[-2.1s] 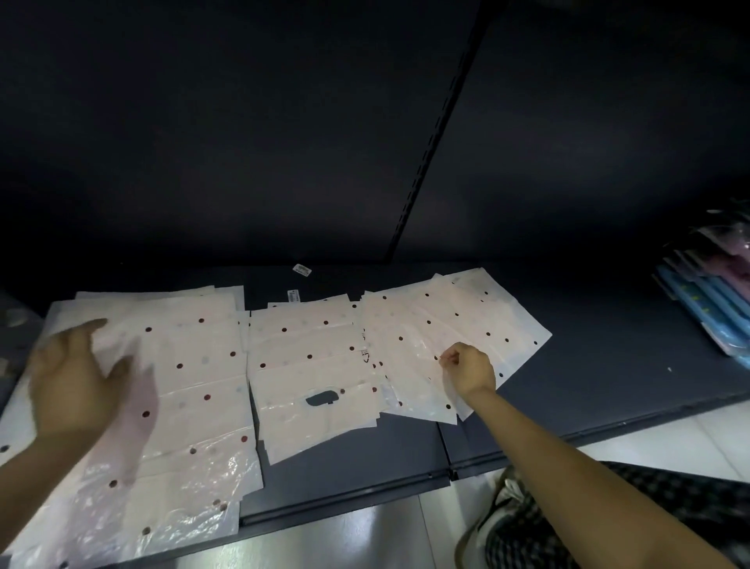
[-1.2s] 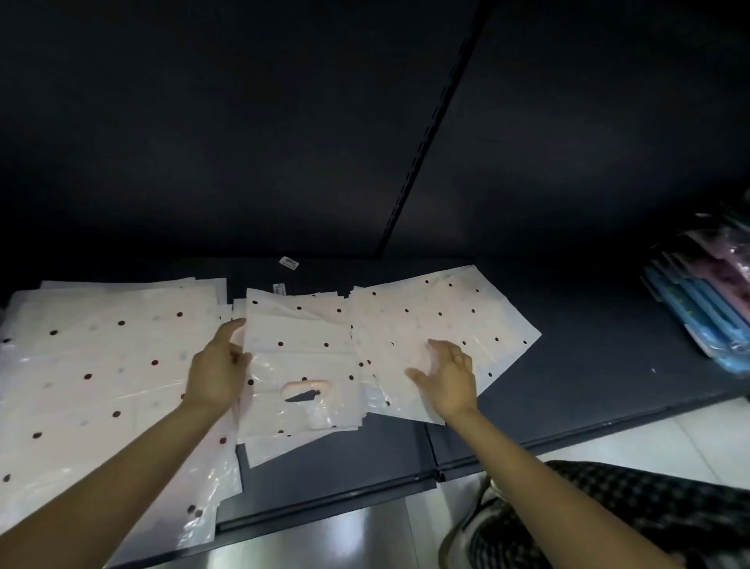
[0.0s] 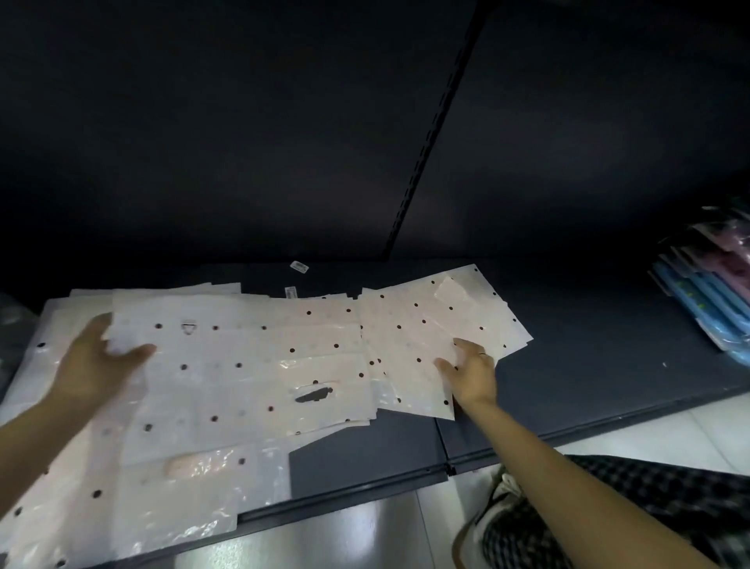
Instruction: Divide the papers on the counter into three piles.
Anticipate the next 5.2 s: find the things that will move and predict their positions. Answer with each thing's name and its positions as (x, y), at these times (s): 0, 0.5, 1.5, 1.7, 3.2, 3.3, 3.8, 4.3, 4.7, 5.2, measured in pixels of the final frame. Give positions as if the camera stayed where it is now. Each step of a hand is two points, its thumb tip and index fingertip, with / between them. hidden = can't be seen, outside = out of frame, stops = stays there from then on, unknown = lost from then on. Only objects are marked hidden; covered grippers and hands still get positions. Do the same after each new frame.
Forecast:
large pink polka-dot bag: (199, 393) (154, 404) (154, 404) (154, 404) hidden hidden hidden hidden hidden hidden
small pink polka-dot bag: (412, 350) (412, 351) (343, 355) (332, 351) (319, 365) (319, 365) (319, 365) hidden hidden hidden
large pink polka-dot bag: hidden hidden (441, 324) (441, 324) (174, 421) (151, 420) (142, 417) stops
small pink polka-dot bag: hidden hidden hidden hidden (419, 341) (419, 341) (395, 334) (301, 373) (294, 383) (294, 383)
large pink polka-dot bag: hidden hidden hidden hidden hidden hidden (478, 321) (478, 321) (478, 321) (397, 320)
left hand: (162, 347)/(129, 321) (139, 343)/(114, 310) (342, 379)/(337, 342) (297, 380)/(298, 337) (146, 364)/(113, 331) (112, 370)/(79, 338) (235, 374)/(236, 337) (275, 378)/(266, 349) (293, 416)/(305, 396) (335, 414)/(327, 360)
right hand: (440, 359)/(455, 344) (447, 342)/(446, 348) (345, 292)/(329, 296) (354, 301)/(351, 302) (407, 369)/(425, 349) (413, 373)/(424, 359) (402, 324)/(398, 333) (341, 420)/(336, 401) (414, 373)/(424, 367) (399, 330)/(399, 337)

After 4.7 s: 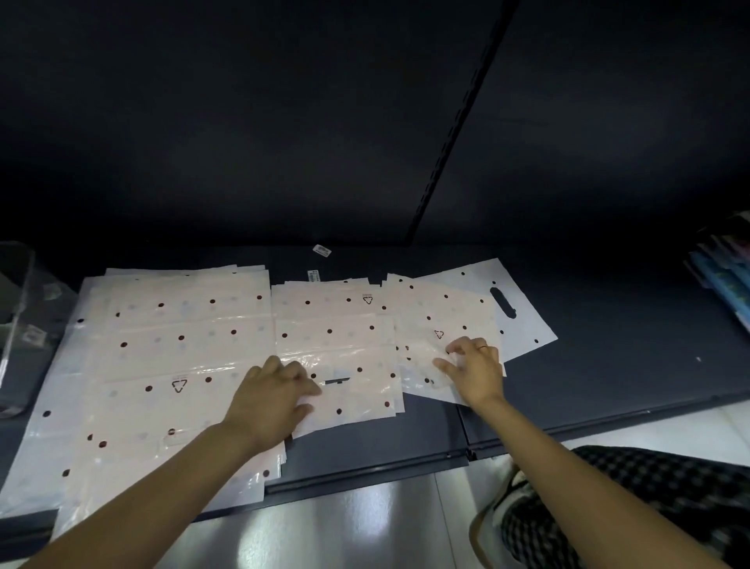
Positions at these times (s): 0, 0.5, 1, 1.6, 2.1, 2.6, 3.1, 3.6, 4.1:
large pink polka-dot bag: (506, 310) (423, 305) (246, 388) (178, 384) stops
small pink polka-dot bag: hidden hidden (448, 328) (438, 322) (346, 314) (337, 361) (336, 355) (346, 360) hidden
small pink polka-dot bag: hidden hidden hidden hidden (451, 327) (451, 327) (445, 331) (406, 309) (342, 339)
left hand: (317, 396)/(328, 377) (359, 396)/(351, 343) (192, 326)/(174, 297) (205, 328)/(202, 296) (309, 309)/(303, 305) (313, 384)/(310, 354) (304, 381)/(285, 365) (329, 337)/(310, 318) (312, 375)/(284, 303)
right hand: (435, 359)/(446, 354) (423, 315)/(423, 323) (424, 341)/(438, 334) (454, 333)/(447, 337) (396, 332)/(388, 330) (415, 351)/(435, 335) (461, 336)/(457, 341) (434, 300)/(431, 294) (397, 323)/(402, 276)

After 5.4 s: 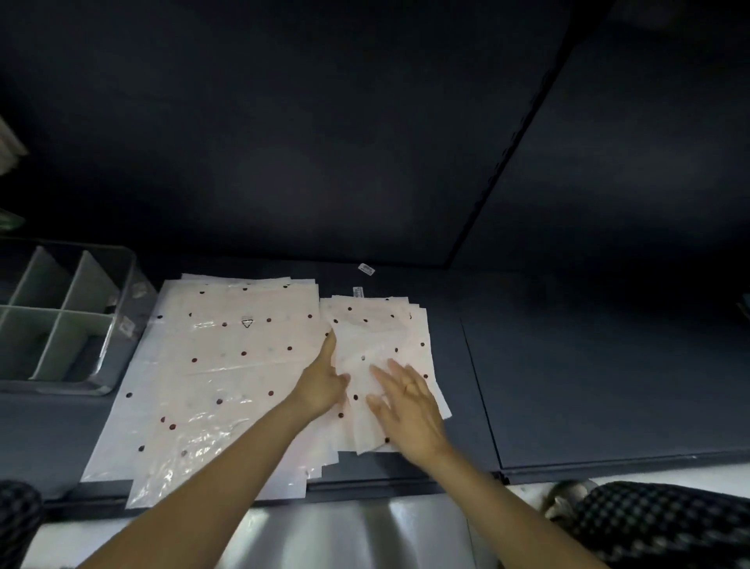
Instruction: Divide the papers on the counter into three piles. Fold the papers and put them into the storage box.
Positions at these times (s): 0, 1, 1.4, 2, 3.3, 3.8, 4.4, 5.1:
large pink polka-dot bag: (234, 378) (234, 378) (221, 394) (206, 438) (226, 421) (228, 435) (231, 431) (223, 417)
left hand: (349, 371)/(332, 325) (180, 420)/(146, 372) (159, 517)/(171, 443) (130, 513)/(136, 508) (186, 479)/(204, 427) (168, 479)/(192, 437) (170, 461)/(187, 417) (147, 419)/(158, 409)
right hand: (371, 392)/(373, 364) (243, 408)/(274, 369) (236, 506)/(246, 430) (249, 476)/(274, 483) (172, 457)/(185, 410) (263, 443)/(290, 426) (271, 428)/(266, 427) (261, 409)/(271, 423)

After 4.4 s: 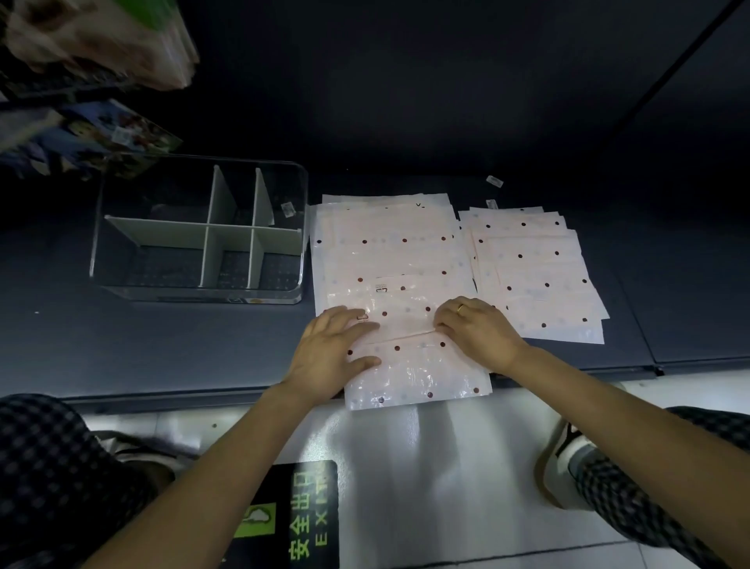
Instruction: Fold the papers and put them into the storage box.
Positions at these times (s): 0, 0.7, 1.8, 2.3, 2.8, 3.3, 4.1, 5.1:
large pink polka-dot bag: (404, 334) (400, 321) (402, 339) (407, 323) (402, 326) (391, 341) (386, 334) (383, 340)
left hand: (378, 355)/(377, 320) (349, 322)/(348, 315) (401, 375)/(397, 324) (397, 376)/(399, 330) (393, 367)/(388, 328) (362, 371)/(375, 358) (401, 388)/(394, 339) (400, 399)/(394, 340)
right hand: (446, 330)/(444, 329) (450, 312)/(457, 324) (390, 344)/(396, 306) (437, 308)/(439, 286) (435, 325)/(442, 322) (448, 360)/(431, 349) (400, 331)/(411, 342) (401, 346)/(400, 345)

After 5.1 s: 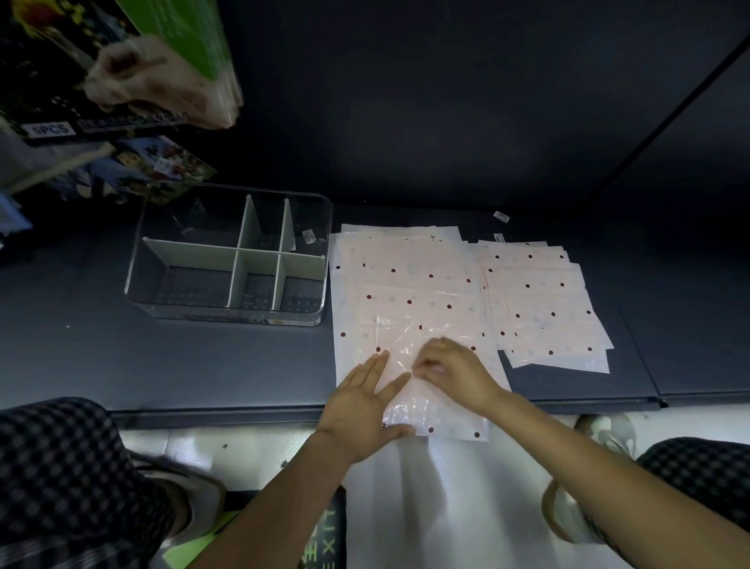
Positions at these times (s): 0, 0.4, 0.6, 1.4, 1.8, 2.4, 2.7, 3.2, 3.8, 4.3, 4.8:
large pink polka-dot bag: hidden hidden hidden (422, 356) (422, 356) (422, 356) (422, 356) (422, 356) (422, 356) (422, 356) (439, 335)
large pink polka-dot bag: (398, 364) (398, 361) (402, 347) (377, 295) (238, 245) (184, 261) (200, 254) (162, 274) (173, 271) stops
clear divided storage box: (231, 255) (231, 255) (231, 255) (235, 268) (240, 296) (250, 290) (257, 288) (251, 287) (251, 290) (240, 294) (241, 302)
left hand: (415, 423)/(408, 364) (406, 387)/(396, 355) (388, 373)/(390, 348) (281, 322)/(269, 307) (230, 315)/(229, 315) (195, 307)/(146, 291) (195, 287)/(179, 276) (180, 311)/(159, 297) (189, 308)/(175, 296) (330, 377)/(322, 337) (336, 324)/(335, 318)
right hand: (415, 370)/(414, 369) (423, 389)/(424, 382) (426, 360)/(429, 359) (396, 281)/(396, 295) (241, 226)/(240, 231) (177, 235)/(187, 236) (183, 236)/(194, 236) (132, 255)/(143, 278) (363, 315)/(357, 308) (474, 446)/(470, 421) (476, 308)/(479, 316)

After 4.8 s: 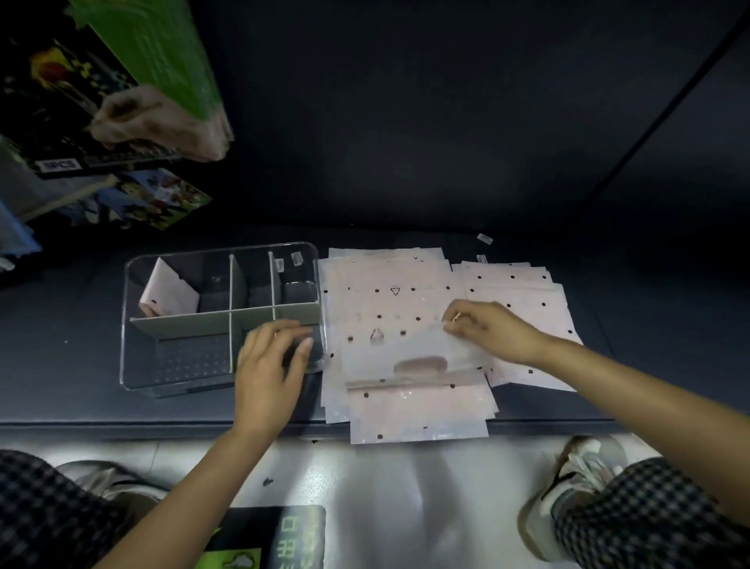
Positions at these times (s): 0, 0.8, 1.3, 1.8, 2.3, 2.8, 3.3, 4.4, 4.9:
large pink polka-dot bag: (412, 352) (407, 366) (412, 375) (405, 379) (409, 375) (410, 384) (409, 385) (419, 383) (422, 355)
left hand: (306, 340)/(308, 335) (398, 422)/(391, 383) (380, 418)/(379, 372) (373, 418)/(371, 372) (382, 401)/(374, 353) (369, 399)/(348, 354) (411, 421)/(396, 366) (400, 433)/(392, 383) (400, 348)/(396, 373)
right hand: (445, 326)/(447, 334) (434, 315)/(429, 303) (472, 421)/(469, 372) (437, 396)/(439, 387) (441, 366)/(437, 371) (440, 363)/(437, 370) (437, 353)/(434, 359) (469, 424)/(463, 388) (452, 309)/(450, 277)

